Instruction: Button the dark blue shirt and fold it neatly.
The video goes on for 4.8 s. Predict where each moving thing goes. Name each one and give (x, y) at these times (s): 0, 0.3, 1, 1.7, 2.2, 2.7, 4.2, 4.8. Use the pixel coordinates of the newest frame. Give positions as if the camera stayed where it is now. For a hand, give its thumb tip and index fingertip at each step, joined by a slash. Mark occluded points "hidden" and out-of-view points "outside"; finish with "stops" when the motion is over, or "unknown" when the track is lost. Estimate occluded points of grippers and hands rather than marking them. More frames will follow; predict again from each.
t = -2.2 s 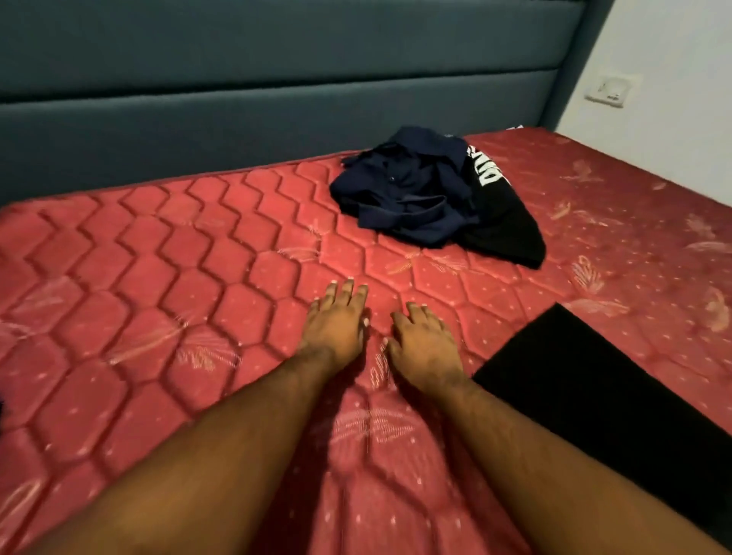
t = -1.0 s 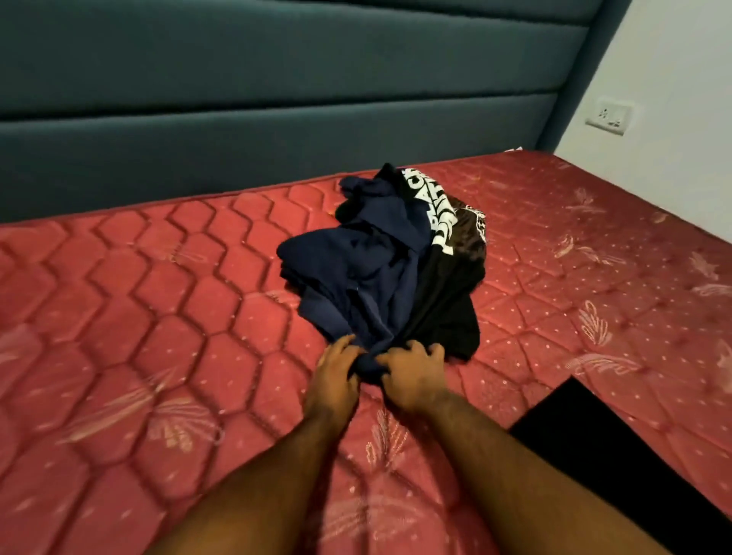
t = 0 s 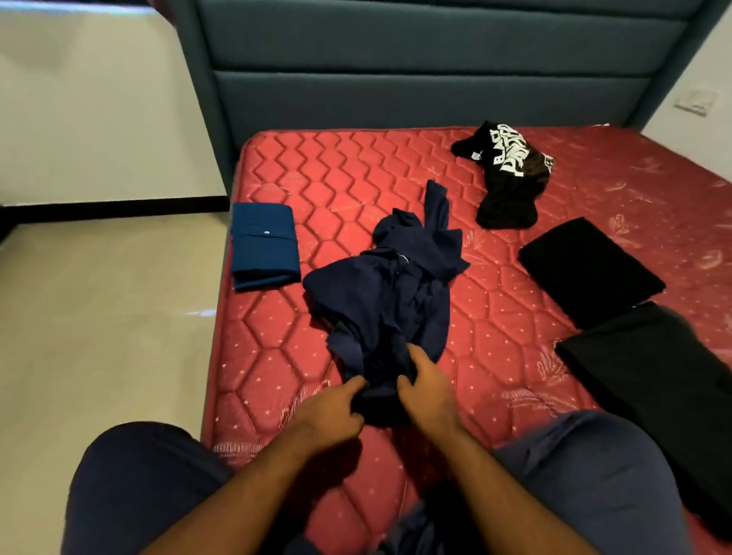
dark blue shirt: (387, 295) (378, 317) (382, 303) (389, 146) outside (374, 252) (354, 325) (356, 324)
left hand: (357, 415)/(367, 389) (360, 388)/(337, 403) (306, 292)/(300, 299) (255, 110)/(297, 122) outside (349, 319)/(332, 329) (362, 412)/(367, 406) (362, 412)/(372, 407)
right hand: (403, 382)/(400, 346) (400, 394)/(405, 396) (460, 304)/(453, 283) (611, 127)/(647, 123) outside (457, 318)/(471, 293) (375, 410)/(381, 404) (373, 413)/(388, 406)

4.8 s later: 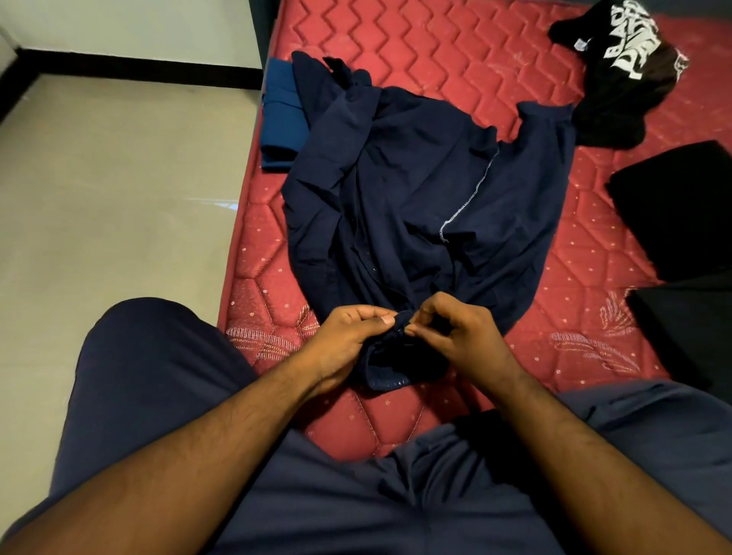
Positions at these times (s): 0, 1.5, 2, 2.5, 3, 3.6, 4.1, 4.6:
left hand: (392, 324)/(403, 322) (381, 334)/(379, 351) (397, 319)/(385, 326) (397, 303)/(402, 292) (408, 306)/(416, 305) (408, 308)/(417, 306) (405, 308)/(412, 304) (405, 307)/(411, 301)
right hand: (406, 328)/(425, 323) (433, 328)/(421, 324) (435, 328)/(425, 321) (433, 295)/(432, 300) (423, 305)/(430, 307) (422, 326)/(419, 312) (425, 314)/(415, 308) (422, 305)/(419, 297)

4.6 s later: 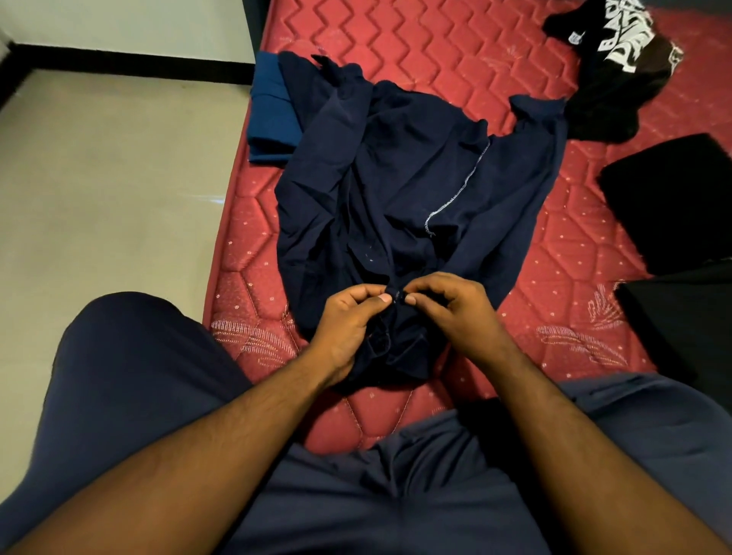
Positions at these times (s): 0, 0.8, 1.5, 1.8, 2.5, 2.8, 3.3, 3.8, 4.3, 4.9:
dark blue shirt: (403, 208) (404, 208) (404, 211) (405, 214) (402, 216) (401, 217) (398, 218) (393, 228) (388, 231) (384, 237)
left hand: (389, 299)/(395, 294) (391, 305)/(399, 295) (373, 322)/(400, 306) (395, 321)/(406, 308) (380, 331)/(369, 327) (357, 313)/(356, 323) (365, 282)/(364, 292) (359, 323)/(351, 321) (367, 319)/(342, 318) (352, 313)/(345, 312)
right hand: (406, 298)/(403, 290) (403, 303)/(402, 287) (407, 305)/(403, 298) (410, 301)/(404, 297) (424, 305)/(432, 297) (418, 326)/(415, 319) (419, 283)/(418, 284) (405, 311)/(401, 259) (371, 294)/(360, 271) (384, 318)/(367, 298)

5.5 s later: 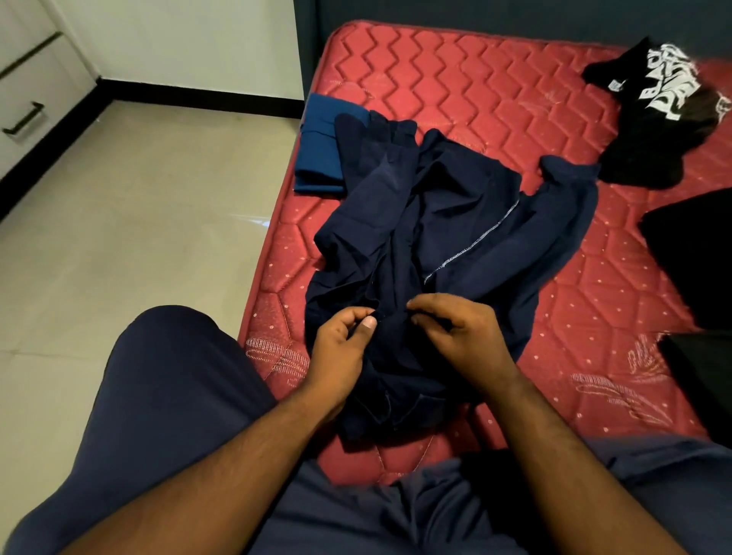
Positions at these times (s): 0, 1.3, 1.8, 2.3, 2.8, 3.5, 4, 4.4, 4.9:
dark blue shirt: (419, 269) (418, 272) (420, 274) (422, 275) (424, 277) (423, 284) stops
left hand: (373, 319)/(380, 313) (390, 338)/(390, 320) (391, 339)/(392, 332) (386, 350)/(388, 362) (383, 287)/(367, 309) (415, 289)/(417, 279) (415, 305)/(417, 281) (418, 296)/(415, 283) (416, 296)/(415, 287)
right hand: (416, 313)/(408, 305) (402, 334)/(397, 307) (399, 328)/(401, 327) (400, 321)/(403, 321) (435, 323)/(429, 313) (471, 304)/(447, 298) (439, 295)/(431, 299) (438, 291)/(429, 293) (432, 294)/(424, 294)

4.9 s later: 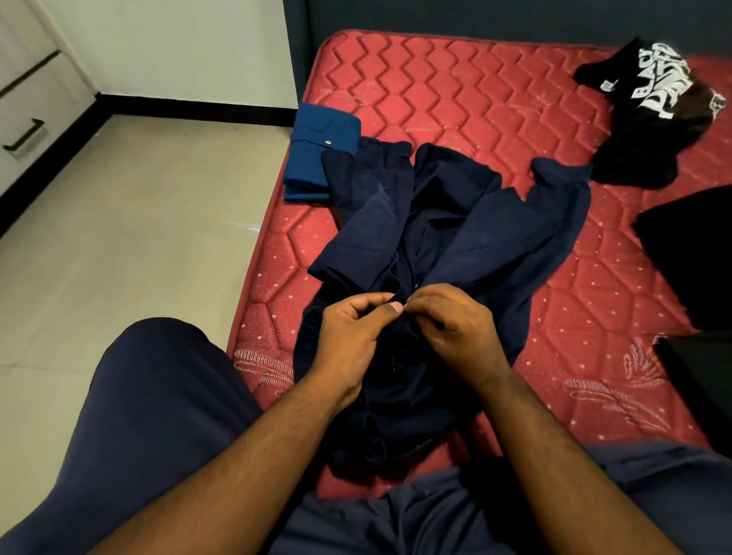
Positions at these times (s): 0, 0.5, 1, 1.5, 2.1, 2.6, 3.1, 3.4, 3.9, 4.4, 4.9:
dark blue shirt: (407, 295) (406, 293) (408, 296) (408, 297) (408, 298) (407, 298) (405, 306) (410, 311) (404, 310) (411, 309) (421, 313)
left hand: (400, 305)/(400, 296) (398, 323)/(395, 307) (401, 324)/(399, 311) (397, 325)/(399, 307) (395, 335)/(378, 322) (400, 334)/(400, 312) (368, 356)/(381, 335) (409, 298)/(406, 290) (360, 309)/(355, 306) (392, 271)/(391, 262) (417, 285)/(423, 271)
right hand: (417, 302)/(409, 303) (407, 317)/(401, 313) (406, 313)/(419, 307) (403, 315)/(413, 303) (404, 319)/(408, 315) (414, 318)/(410, 322) (414, 312)/(416, 312) (435, 330)/(420, 325) (430, 321)/(431, 312) (444, 283)/(440, 272) (440, 287)/(437, 277)

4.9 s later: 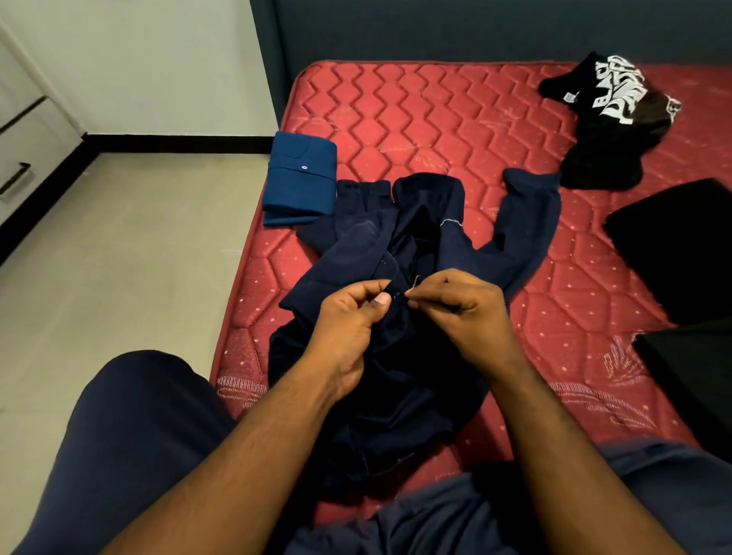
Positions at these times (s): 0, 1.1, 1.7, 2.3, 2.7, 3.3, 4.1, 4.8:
left hand: (390, 300)/(395, 286) (393, 320)/(387, 260) (393, 325)/(386, 288) (369, 306)/(350, 341) (381, 343)/(354, 343) (355, 292)/(350, 282) (408, 314)/(404, 307) (401, 291)/(405, 279)
right hand: (410, 300)/(407, 290) (402, 317)/(396, 276) (405, 315)/(415, 322) (406, 339)/(411, 294) (430, 327)/(432, 323) (427, 318)/(421, 301) (440, 319)/(438, 305) (438, 302)/(425, 296)

